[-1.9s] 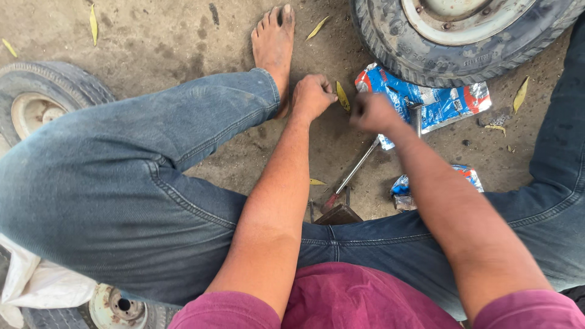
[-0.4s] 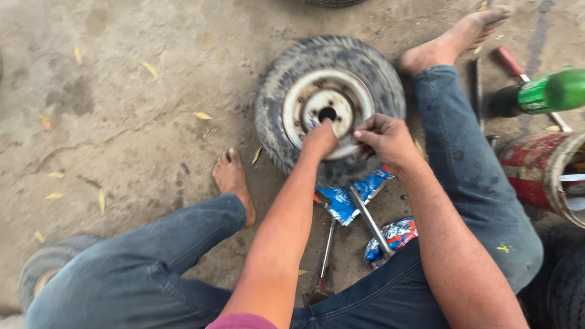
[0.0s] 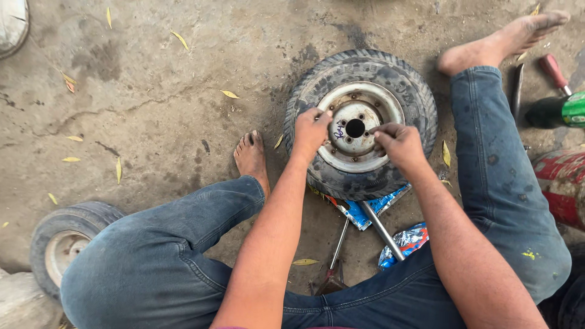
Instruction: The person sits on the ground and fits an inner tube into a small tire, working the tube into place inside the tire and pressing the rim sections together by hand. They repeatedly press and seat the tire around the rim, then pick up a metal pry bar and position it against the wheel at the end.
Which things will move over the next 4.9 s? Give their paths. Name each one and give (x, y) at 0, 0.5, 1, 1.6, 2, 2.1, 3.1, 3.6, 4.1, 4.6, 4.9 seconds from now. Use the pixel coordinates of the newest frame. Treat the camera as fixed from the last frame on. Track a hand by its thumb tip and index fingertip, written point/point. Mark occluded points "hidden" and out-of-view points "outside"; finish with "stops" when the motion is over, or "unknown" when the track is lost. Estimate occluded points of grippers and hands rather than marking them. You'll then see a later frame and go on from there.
left hand: (330, 115)/(330, 120) (321, 116)/(322, 126) (316, 108)/(326, 118) (321, 108)/(326, 125) (335, 85)/(332, 98) (333, 91)/(332, 105) stops
right hand: (375, 133)/(372, 132) (333, 105)/(338, 103) (327, 117)/(327, 110) (328, 119)/(332, 116) (364, 104)/(365, 99) (357, 107)/(360, 101) (332, 114)/(340, 108) stops

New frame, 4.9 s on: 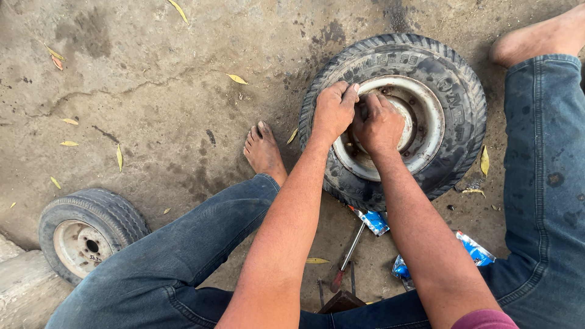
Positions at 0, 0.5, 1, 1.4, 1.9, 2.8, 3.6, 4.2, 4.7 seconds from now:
left hand: (356, 85)/(353, 98) (357, 84)/(353, 98) (357, 85)/(353, 98) (357, 84)/(353, 98) (357, 84)/(353, 98) (357, 83)/(352, 96) (356, 83)/(353, 97) (363, 75)/(350, 89) (340, 132)/(342, 139)
right hand: (356, 107)/(363, 103) (356, 107)/(364, 102) (354, 105)/(362, 102) (355, 106)/(362, 101) (355, 106)/(362, 102) (355, 108)/(365, 103) (353, 107)/(365, 100) (404, 114)/(398, 105) (428, 117)/(423, 115)

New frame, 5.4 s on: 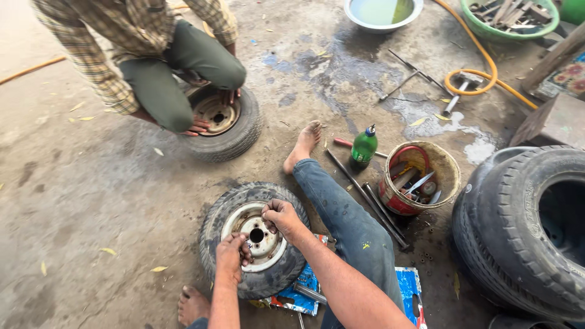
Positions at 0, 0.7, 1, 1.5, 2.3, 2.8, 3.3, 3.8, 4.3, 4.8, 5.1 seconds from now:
left hand: (244, 232)/(248, 232) (186, 229)/(185, 241) (189, 238)/(185, 249) (191, 224)/(189, 236) (199, 223)/(199, 233) (204, 222)/(204, 231) (209, 219)/(208, 229) (214, 219)/(211, 229) (212, 218)/(211, 228) (212, 218)/(212, 227) (215, 215)/(215, 224)
right hand: (263, 214)/(264, 213) (289, 196)/(286, 208) (255, 262)/(257, 265) (260, 236)/(260, 238) (249, 211)/(256, 211) (251, 218)/(252, 211) (244, 242)/(244, 241) (242, 249)/(243, 246) (256, 241)/(256, 240) (263, 238)/(261, 237) (261, 249)/(261, 246)

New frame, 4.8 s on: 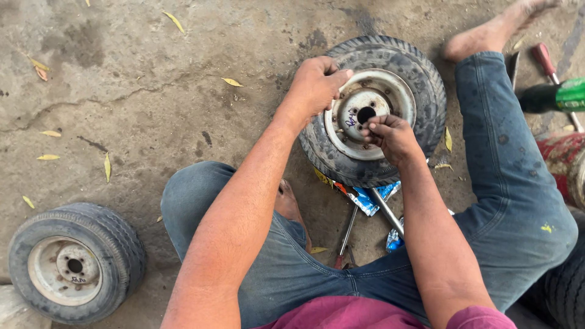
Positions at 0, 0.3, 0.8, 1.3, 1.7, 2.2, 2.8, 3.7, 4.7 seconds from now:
left hand: (353, 72)/(343, 84) (362, 72)/(350, 83) (363, 72)/(349, 84) (362, 75)/(347, 84) (361, 75)/(347, 84) (362, 77)/(350, 86) (358, 80)/(346, 88) (361, 82)/(347, 89) (362, 83)/(348, 87)
right hand: (370, 122)/(367, 120) (359, 131)/(358, 127) (349, 138)/(350, 135) (346, 137)/(346, 133) (350, 139)/(348, 134) (369, 139)/(369, 138) (374, 135)/(370, 132) (366, 145)/(367, 141) (389, 135)/(389, 132)

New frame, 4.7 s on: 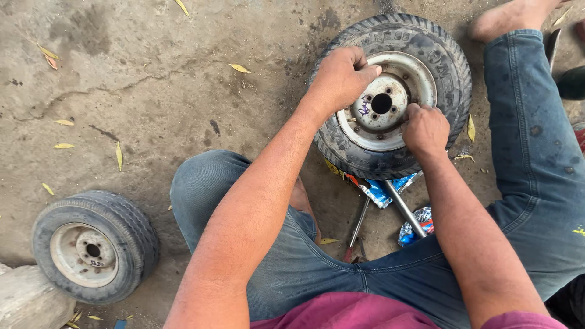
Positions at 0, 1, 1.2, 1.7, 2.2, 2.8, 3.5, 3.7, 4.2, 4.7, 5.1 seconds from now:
left hand: (378, 68)/(362, 73) (380, 73)/(365, 81) (378, 78)/(363, 85) (379, 75)/(363, 85) (382, 72)/(366, 81) (377, 70)/(381, 65) (378, 81)/(376, 77) (376, 82)/(374, 79) (367, 85)/(365, 78) (380, 123)/(380, 113) (390, 132)/(394, 127)
right hand: (406, 123)/(406, 120) (422, 99)/(426, 96) (417, 103)/(418, 103) (422, 104)/(421, 96) (430, 96)/(426, 90) (411, 93)/(408, 87) (406, 83)/(405, 85) (407, 89)/(406, 88) (525, 56)/(544, 28) (419, 99)/(453, 71) (418, 99)/(453, 72)

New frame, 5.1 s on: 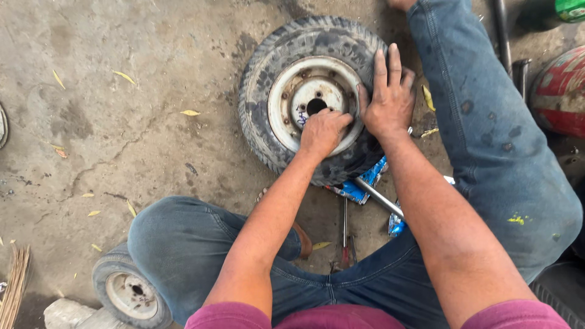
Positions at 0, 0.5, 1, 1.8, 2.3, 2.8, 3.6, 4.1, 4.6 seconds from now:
small worn tire with white rim: (320, 101) (320, 102) (320, 101) (320, 102) (309, 135) (319, 103) stops
left hand: (345, 128)/(346, 123) (344, 126)/(346, 119) (343, 127)/(347, 119) (343, 108)/(345, 102) (300, 120)/(309, 89) (263, 104)/(275, 120) (267, 99)/(275, 111) (268, 98)/(279, 110) (273, 98)/(284, 109)
right hand: (360, 88)/(381, 51) (360, 89)/(382, 51) (361, 89)/(383, 51) (356, 83)/(373, 46) (309, 131)/(306, 125) (318, 130)/(318, 124) (314, 135)/(318, 132) stops

